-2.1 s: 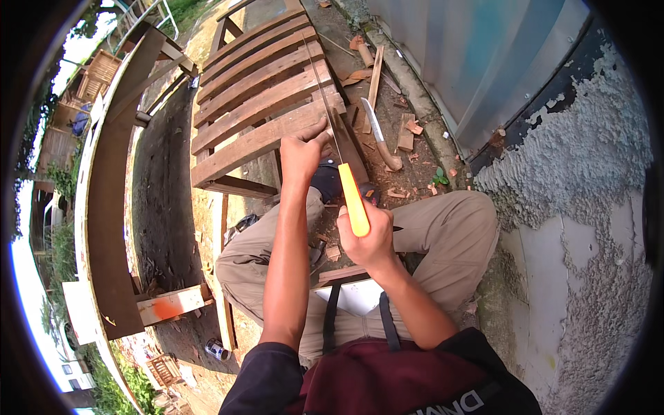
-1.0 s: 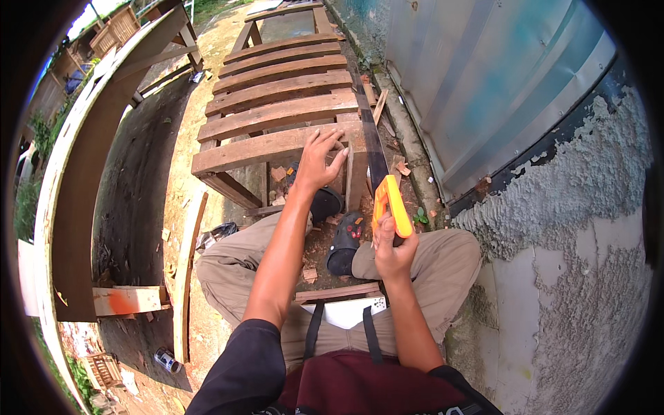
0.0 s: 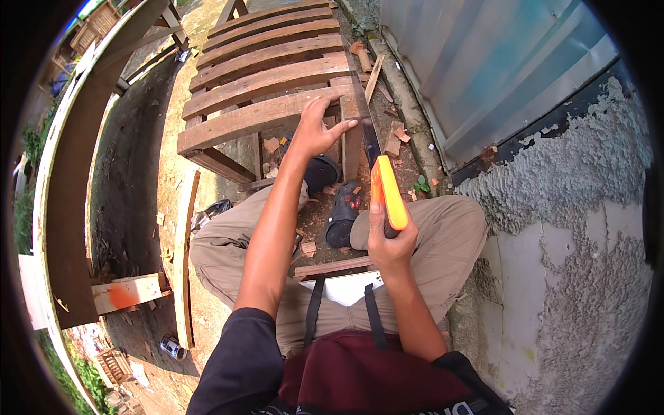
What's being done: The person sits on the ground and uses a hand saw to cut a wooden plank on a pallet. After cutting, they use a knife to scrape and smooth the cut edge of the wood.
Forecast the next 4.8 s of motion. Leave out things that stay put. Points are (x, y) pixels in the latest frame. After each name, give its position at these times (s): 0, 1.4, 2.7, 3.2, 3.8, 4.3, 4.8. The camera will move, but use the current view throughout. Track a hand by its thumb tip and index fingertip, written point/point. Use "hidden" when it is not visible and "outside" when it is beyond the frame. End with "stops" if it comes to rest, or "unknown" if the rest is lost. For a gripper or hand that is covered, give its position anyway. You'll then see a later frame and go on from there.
hand saw with orange-yellow handle: (376, 154) (377, 162) (366, 160) (371, 161) (375, 186) (376, 170) (363, 163)
left hand: (354, 125)/(339, 96) (353, 127)/(337, 98) (347, 127)/(342, 105) (342, 126)/(343, 105) (345, 125)/(347, 106) (344, 125)/(345, 106) (331, 128)/(338, 107)
right hand: (370, 202)/(379, 208) (379, 214)/(379, 215) (364, 227)/(368, 223) (371, 229)/(376, 228) (374, 250)/(377, 251) (373, 234)/(378, 229) (363, 238)/(372, 225)

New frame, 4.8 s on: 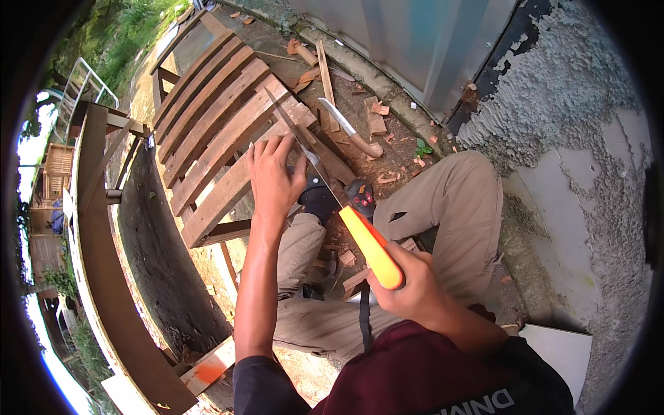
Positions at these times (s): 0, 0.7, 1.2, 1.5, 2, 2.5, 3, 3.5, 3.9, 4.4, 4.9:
hand saw with orange-yellow handle: (337, 197) (333, 181) (337, 177) (333, 180) (338, 182) (334, 175) (336, 172) (336, 177) (309, 135) (312, 139) (314, 129)
left hand: (300, 161)/(294, 138) (302, 156)/(296, 136) (308, 154)/(300, 136) (305, 154)/(298, 136) (307, 154)/(299, 134) (308, 152)/(300, 134) (309, 152)/(301, 140) (312, 151)/(305, 140) (315, 152)/(306, 138) (316, 148)/(307, 137) (321, 146)/(310, 133)
right hand: (369, 269)/(372, 254) (364, 249)/(366, 240) (363, 236)/(363, 228) (357, 240)/(359, 236) (359, 251)/(364, 238) (356, 242)/(364, 232) (360, 236)/(364, 228) (364, 237)/(367, 233) (328, 178)/(335, 181) (338, 181)/(347, 190) (348, 170)/(358, 181)

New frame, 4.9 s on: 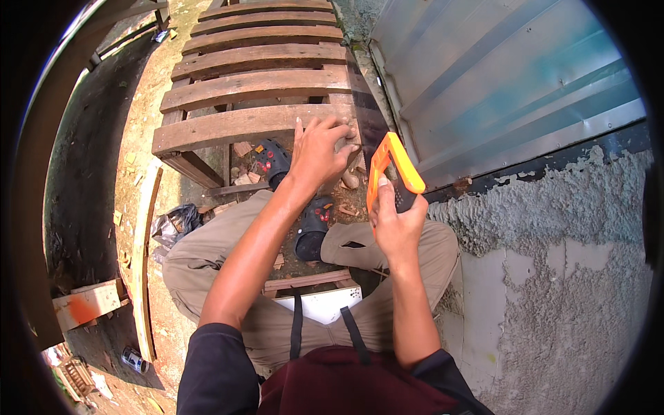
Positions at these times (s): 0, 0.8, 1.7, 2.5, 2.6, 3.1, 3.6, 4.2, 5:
hand saw with orange-yellow handle: (378, 135) (391, 208) (433, 144) (361, 193) (358, 198) (347, 236) (368, 189) (369, 177) (365, 208)
left hand: (352, 150)/(350, 134) (352, 148)/(352, 133) (342, 142)/(340, 131) (325, 99)/(328, 116) (328, 101)/(332, 119) (336, 117)/(339, 119) (335, 113)/(335, 114) (338, 116)/(338, 118) (333, 117)/(333, 119)
right hand: (381, 182)/(381, 195) (401, 281)/(401, 279) (407, 217)/(397, 223) (351, 249)/(351, 256) (349, 252)/(350, 259) (347, 300)/(347, 299) (364, 251)/(362, 262) (362, 239)/(361, 250) (360, 273)/(360, 280)

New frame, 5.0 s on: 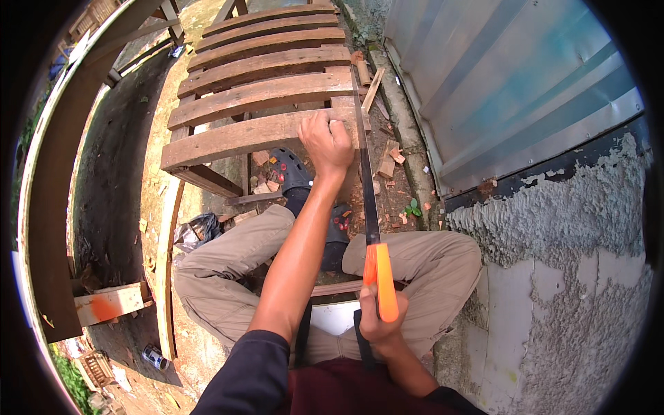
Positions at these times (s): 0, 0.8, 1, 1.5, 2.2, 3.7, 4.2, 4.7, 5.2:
hand saw with orange-yellow handle: (371, 218) (375, 198) (371, 164) (370, 138) (392, 207) (368, 124) (375, 132) (375, 144) (378, 151)
left hand: (336, 121)/(337, 124) (339, 123)/(341, 123) (339, 123)/(342, 123) (336, 123)/(338, 122) (345, 126)/(348, 125) (332, 121)/(333, 124) (349, 157)/(334, 119) (362, 163)/(351, 125) (367, 167)/(350, 126)
right hand: (364, 288)/(364, 295) (370, 267)/(370, 282) (362, 228)/(362, 245) (364, 206)/(363, 224) (400, 295)/(405, 312) (349, 176)/(368, 168) (369, 178)/(377, 171) (383, 196)/(382, 190) (386, 197)/(389, 187)

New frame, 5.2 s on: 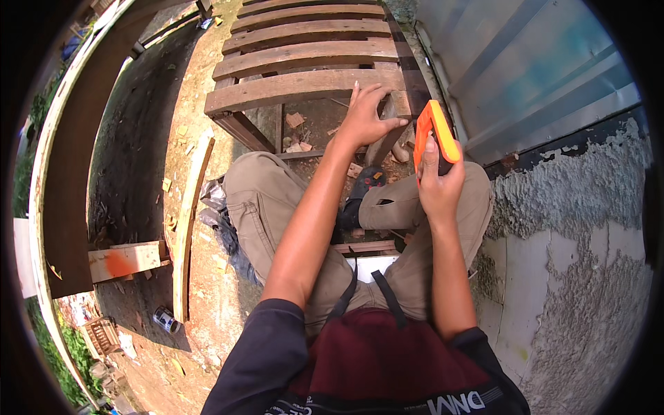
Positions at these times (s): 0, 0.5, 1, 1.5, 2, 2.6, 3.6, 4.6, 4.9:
hand saw with orange-yellow handle: (421, 104) (426, 90) (444, 183) (424, 86) (440, 158) (439, 146) (431, 163) (431, 118) (435, 137)
left hand: (405, 125)/(390, 89) (399, 117)/(382, 83) (401, 117)/(384, 83) (390, 91)/(385, 77) (388, 86)/(390, 86) (393, 90)/(395, 86) (388, 91)/(389, 87) stops
right hand: (428, 142)/(429, 137) (431, 123)/(431, 121) (446, 251)/(446, 251) (434, 118)/(431, 118) (451, 226)/(449, 223) (452, 217)/(445, 216) (432, 236)/(435, 232) (435, 166)/(433, 163) (437, 191)/(438, 189)

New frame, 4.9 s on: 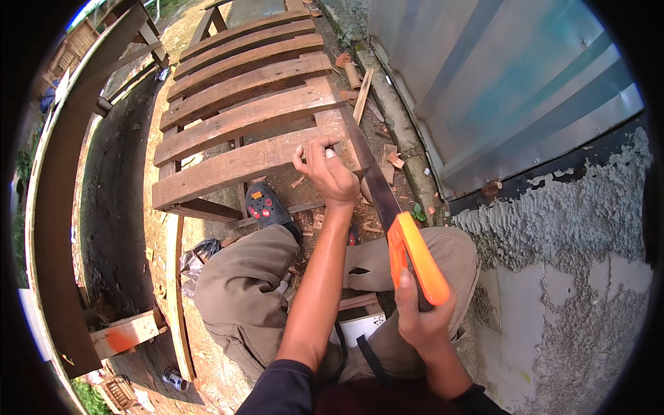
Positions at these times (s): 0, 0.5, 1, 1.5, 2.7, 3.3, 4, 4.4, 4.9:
hand saw with orange-yellow handle: (389, 210) (389, 268) (392, 236) (371, 174) (386, 201) (407, 224) (412, 255) (397, 213) (382, 182)
right hand: (395, 278)/(398, 273) (388, 348)/(397, 340) (399, 316)/(401, 310) (364, 245)/(377, 242) (403, 275)/(401, 272) (435, 298)/(426, 293) (428, 332)/(424, 316) (413, 273)/(405, 263) (397, 231)/(401, 241)

